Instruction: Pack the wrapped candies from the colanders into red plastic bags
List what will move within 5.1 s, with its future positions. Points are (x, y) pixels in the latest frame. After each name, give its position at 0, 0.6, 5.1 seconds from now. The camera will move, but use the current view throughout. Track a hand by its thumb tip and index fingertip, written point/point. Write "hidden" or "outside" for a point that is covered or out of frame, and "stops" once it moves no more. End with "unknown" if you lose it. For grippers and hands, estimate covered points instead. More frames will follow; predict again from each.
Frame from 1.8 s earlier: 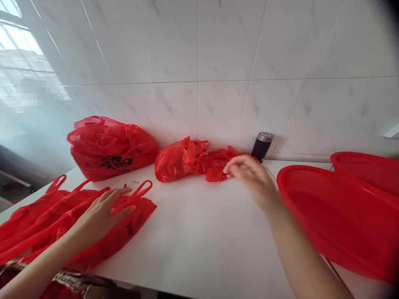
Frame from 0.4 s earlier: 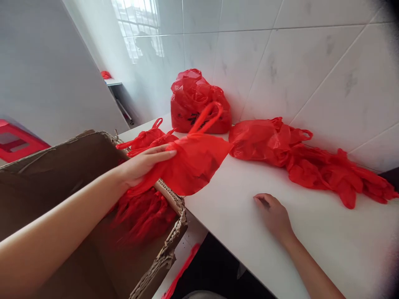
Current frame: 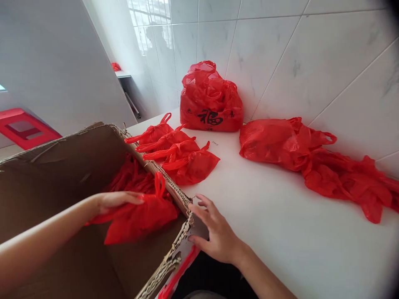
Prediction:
knotted red plastic bag: (143, 218) (158, 215) hidden
left hand: (147, 200)/(152, 204) (158, 192)/(155, 196) (180, 140)/(173, 141)
right hand: (194, 237)/(190, 207) (188, 233)/(183, 211) (194, 228)/(184, 211)

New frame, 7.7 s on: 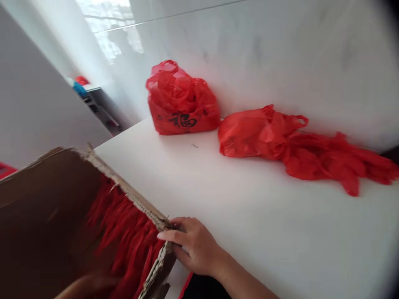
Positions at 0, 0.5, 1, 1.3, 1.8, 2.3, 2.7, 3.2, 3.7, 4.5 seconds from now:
thin red plastic bag: hidden (393, 166) (388, 174) outside hidden hidden hidden hidden hidden hidden
right hand: (173, 247)/(158, 237) (210, 225)/(201, 206) (375, 191)/(370, 187) outside outside unknown

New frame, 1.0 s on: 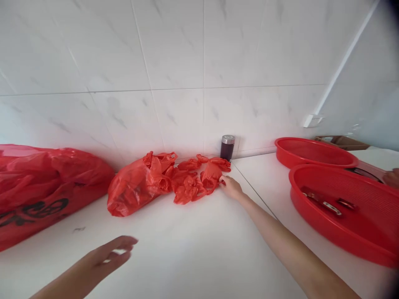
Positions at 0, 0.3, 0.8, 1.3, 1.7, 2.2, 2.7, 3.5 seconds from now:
thin red plastic bag: (211, 176) (229, 181) (257, 214) (234, 247) (268, 272) (244, 263) (251, 244) (252, 287)
left hand: (139, 244)/(145, 236) (211, 217)/(208, 212) (241, 213)/(232, 205) (192, 241)/(193, 224) (213, 238)/(209, 221) (194, 238)/(199, 240) (198, 240)/(200, 235) (165, 203)/(163, 217)
right hand: (222, 183)/(220, 182) (247, 172)/(239, 171) (256, 196)/(250, 201) (285, 225)/(277, 229) (268, 279)/(236, 229) (271, 229)/(269, 227) (301, 203)/(288, 197) outside

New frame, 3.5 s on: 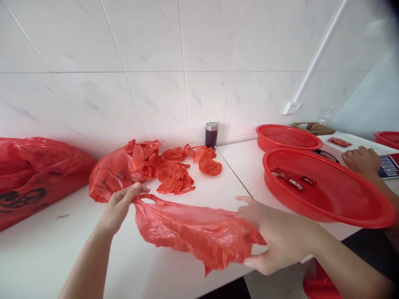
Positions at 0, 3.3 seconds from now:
thin red plastic bag: (196, 233) (235, 232)
bunch of dark red wrapped candies: (294, 181) (231, 189)
left hand: (140, 185)/(140, 198) (195, 248)/(198, 220)
right hand: (247, 257)/(243, 249) (233, 202)/(224, 183)

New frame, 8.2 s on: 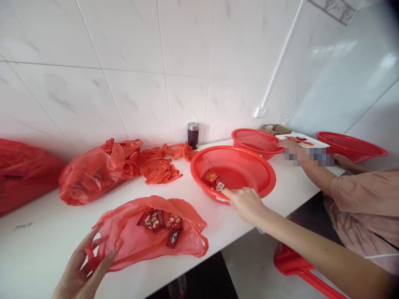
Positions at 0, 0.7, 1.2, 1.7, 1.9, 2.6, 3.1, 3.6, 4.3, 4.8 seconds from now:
thin red plastic bag: hidden (145, 208) (122, 221) (139, 210) hidden (120, 218) (153, 212) (153, 216) (159, 207) (158, 209)
red plastic colander: (233, 173) (243, 167) stops
bunch of dark red wrapped candies: (162, 224) hidden hidden (146, 224) (150, 221) hidden hidden hidden hidden hidden
bunch of red and gold wrapped candies: (215, 181) (220, 173) (223, 168) stops
right hand: (234, 197)/(223, 191) (191, 149)/(194, 159) (181, 144)/(186, 148) (185, 143)/(184, 137) (142, 156)/(140, 148) (140, 188)/(137, 181) (154, 186)/(151, 189) (193, 183)/(192, 186) (183, 186)/(180, 183) (192, 184)/(191, 180)

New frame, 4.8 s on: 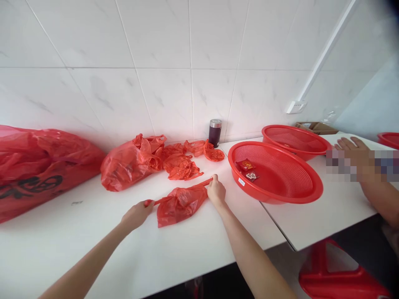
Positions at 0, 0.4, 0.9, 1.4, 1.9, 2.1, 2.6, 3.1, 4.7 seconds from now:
thin red plastic bag: (181, 205) (183, 206) (137, 220) (34, 251) (34, 251) (34, 251) (34, 251) (34, 251) hidden
thin red plastic bag: (214, 154) (214, 154) (214, 154) (195, 150) (192, 188) (178, 192) (185, 207) (193, 205) (219, 216)
left hand: (156, 202)/(153, 212) (177, 198)/(179, 192) unknown
right hand: (213, 184)/(212, 179) (212, 181)/(208, 178) (207, 167)/(206, 162) (195, 153)/(193, 146) (222, 171)/(221, 159) (240, 172)/(242, 168) (199, 216)/(194, 218) (205, 213)/(208, 221) unknown

